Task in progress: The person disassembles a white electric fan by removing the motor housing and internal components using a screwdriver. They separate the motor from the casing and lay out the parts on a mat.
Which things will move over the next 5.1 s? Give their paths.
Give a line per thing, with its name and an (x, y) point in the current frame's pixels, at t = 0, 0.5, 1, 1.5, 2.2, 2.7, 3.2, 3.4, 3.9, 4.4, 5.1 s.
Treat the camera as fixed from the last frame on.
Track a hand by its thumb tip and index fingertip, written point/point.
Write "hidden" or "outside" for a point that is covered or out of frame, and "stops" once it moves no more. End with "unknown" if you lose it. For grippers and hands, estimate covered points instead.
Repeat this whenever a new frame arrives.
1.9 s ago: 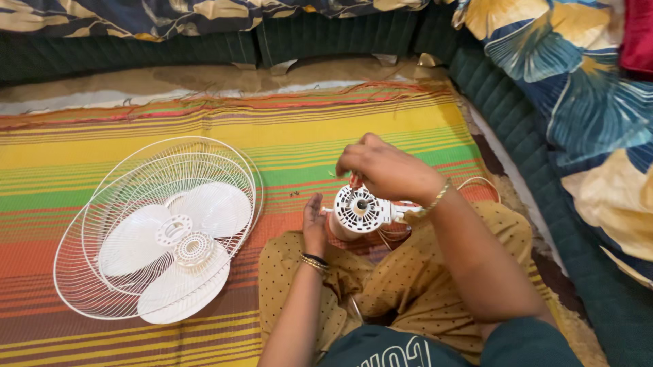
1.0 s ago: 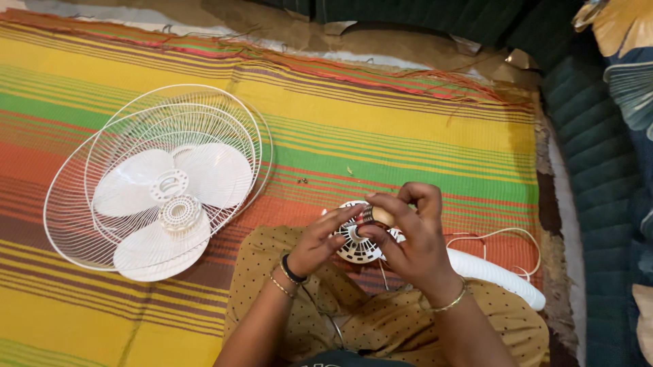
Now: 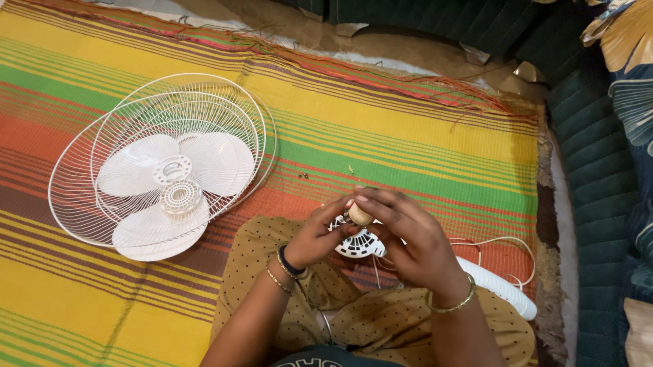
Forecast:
screwdriver with stars-and-stripes handle: (358, 213) (365, 219) (359, 210) (365, 207) (375, 214) (367, 205) (369, 206) (373, 206) (374, 205) stops
left hand: (360, 228)/(363, 194) (352, 230)/(364, 203) (361, 225)/(354, 207) (362, 216)/(352, 196) (367, 228)/(371, 202) (366, 220)/(359, 195) (370, 230)/(367, 191) (342, 210)/(342, 183) (332, 221)/(329, 192) (333, 229)/(334, 197) (334, 230)/(336, 199)
right hand: (370, 231)/(358, 200) (375, 235)/(365, 211) (350, 235)/(361, 190) (357, 214)/(368, 182) (368, 214)/(392, 186) (357, 217)/(383, 185) (370, 221)/(381, 182) (377, 221)/(387, 185) (380, 216)/(394, 179) (382, 215)/(394, 180) (386, 215)/(400, 178)

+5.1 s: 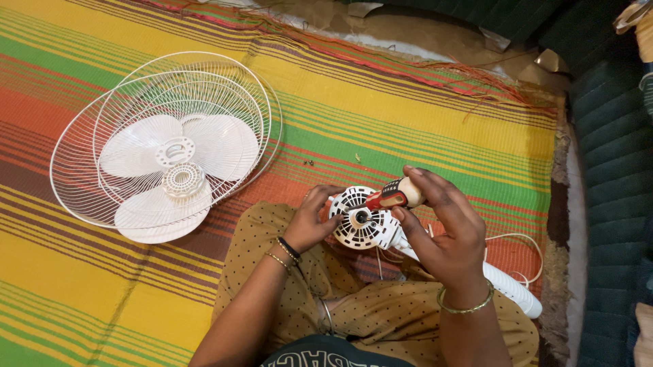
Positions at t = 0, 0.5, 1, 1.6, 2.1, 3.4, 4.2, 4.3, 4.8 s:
screwdriver with stars-and-stripes handle: (387, 197) (386, 192) (361, 201) (375, 206) (375, 207) (384, 202) (396, 199) (393, 198) (399, 199)
left hand: (338, 220)/(342, 189) (339, 218)/(344, 189) (361, 208)/(353, 194) (360, 211)/(359, 195) (361, 214)/(353, 205) (342, 203)/(342, 179) (352, 218)/(341, 178) (352, 217)/(342, 177) (354, 217)/(348, 179)
right hand: (393, 208)/(410, 170) (395, 208)/(413, 174) (351, 228)/(373, 184) (361, 207)/(374, 181) (357, 225)/(397, 164) (379, 222)/(416, 178) (392, 218)/(435, 174) (388, 217)/(429, 173) (393, 217)/(435, 175)

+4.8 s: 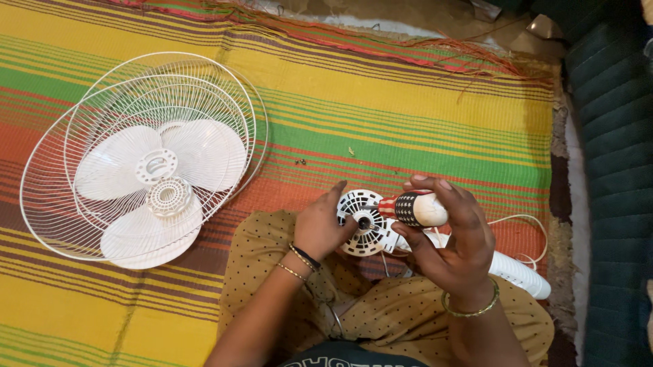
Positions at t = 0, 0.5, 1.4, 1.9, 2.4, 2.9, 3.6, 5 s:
white fan body with motor housing and stand: (367, 225) (371, 229) (363, 228) (360, 227) (357, 229) (360, 229) (363, 226) (374, 250)
screwdriver with stars-and-stripes handle: (398, 208) (445, 211) (403, 218) (377, 207) (360, 220) (370, 221) (388, 209) (367, 218)
left hand: (351, 218)/(341, 179) (337, 218)/(353, 191) (327, 213)/(315, 183) (346, 228)/(333, 199) (346, 231)/(336, 201) (350, 231)/(338, 202) (347, 229)/(335, 201) (326, 214)/(341, 183)
right hand: (393, 225)/(435, 182) (436, 223)/(504, 184) (394, 230)/(435, 185) (373, 217)/(402, 172) (342, 232)/(371, 193) (367, 221)/(368, 202) (394, 219)/(405, 200) (379, 251)/(373, 219)

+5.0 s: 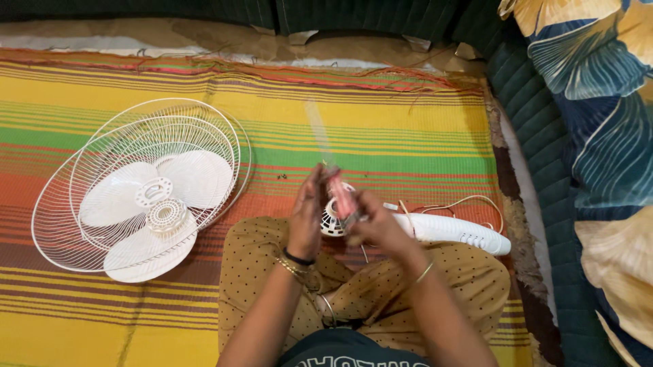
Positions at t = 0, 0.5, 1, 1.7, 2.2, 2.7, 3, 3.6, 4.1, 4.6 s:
white fan body with motor housing and stand: (339, 218) (339, 218) (339, 218) (339, 218) (339, 218) (347, 198) (346, 191) (344, 182) (345, 166) (344, 166)
screwdriver with stars-and-stripes handle: (340, 194) (389, 259) (381, 255) (363, 267) (362, 257) (384, 243) (376, 233) (376, 198) (354, 204) (351, 207)
left hand: (304, 190)/(316, 169) (206, 216)/(215, 213) (304, 283)/(295, 277) (301, 283)/(300, 279) (340, 249)/(343, 232) (353, 174)/(344, 160) (359, 159)/(350, 158) (344, 141)/(324, 129) (352, 175)/(325, 141) (352, 174)/(328, 142)
right hand: (353, 221)/(345, 197) (392, 271)/(377, 240) (401, 251)/(392, 235) (378, 272)/(374, 254) (362, 266)/(362, 249) (380, 223)/(372, 226) (372, 228)/(374, 212) (366, 189)/(368, 171) (352, 178)/(354, 170) (351, 176)/(356, 164)

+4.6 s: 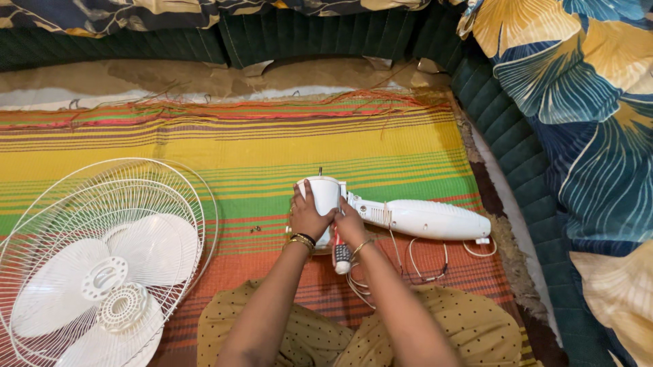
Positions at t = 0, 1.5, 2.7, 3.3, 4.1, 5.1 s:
white fan body with motor housing and stand: (326, 206) (328, 207) (327, 211) (328, 212) (324, 206) (334, 249)
screwdriver with stars-and-stripes handle: (340, 247) (351, 248) (389, 160) (428, 200) (478, 195) (589, 298)
left hand: (336, 212)/(304, 179) (335, 208)/(303, 176) (334, 214)/(305, 179) (328, 213)/(308, 175) (424, 262)/(440, 220) (332, 207)/(283, 163)
right hand: (335, 213)/(338, 196) (343, 212)/(345, 194) (363, 177)/(363, 177) (396, 203)/(392, 200) (491, 177)/(494, 168) (612, 295)/(621, 246)

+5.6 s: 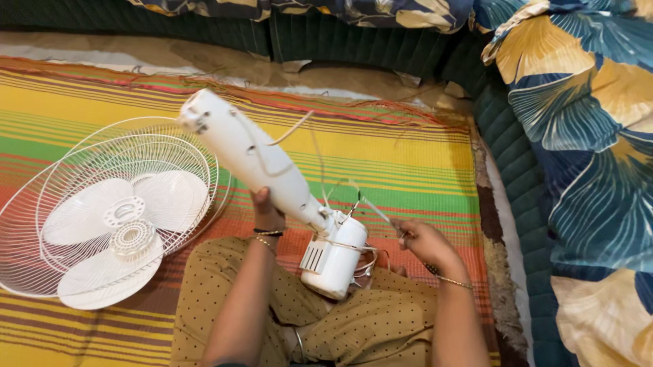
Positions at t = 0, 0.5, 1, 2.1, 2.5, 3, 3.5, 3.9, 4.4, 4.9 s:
white fan body with motor housing and stand: (329, 243) (318, 237) (316, 224) (325, 232) (330, 232) (323, 235) (323, 241) (322, 245) (322, 239) (329, 234)
screwdriver with stars-and-stripes handle: (406, 236) (363, 260) (335, 258) (340, 244) (370, 240) (401, 236) (402, 229) stops
left hand: (266, 191)/(262, 166) (236, 193)/(246, 178) (254, 193)/(249, 177) (259, 196)/(262, 182) (263, 200)/(269, 184) (245, 192)/(257, 178) (231, 194)/(247, 177) (237, 202)/(250, 187) (235, 204)/(247, 187) (320, 210)/(316, 204)
right hand: (403, 239)/(390, 221) (354, 255)/(348, 233) (334, 238)/(333, 214) (333, 220)/(327, 207) (333, 215)/(331, 211) (400, 217)/(402, 212) (358, 211)/(357, 206) (326, 178)/(327, 175) (315, 173)/(319, 171) (357, 210)/(354, 212)

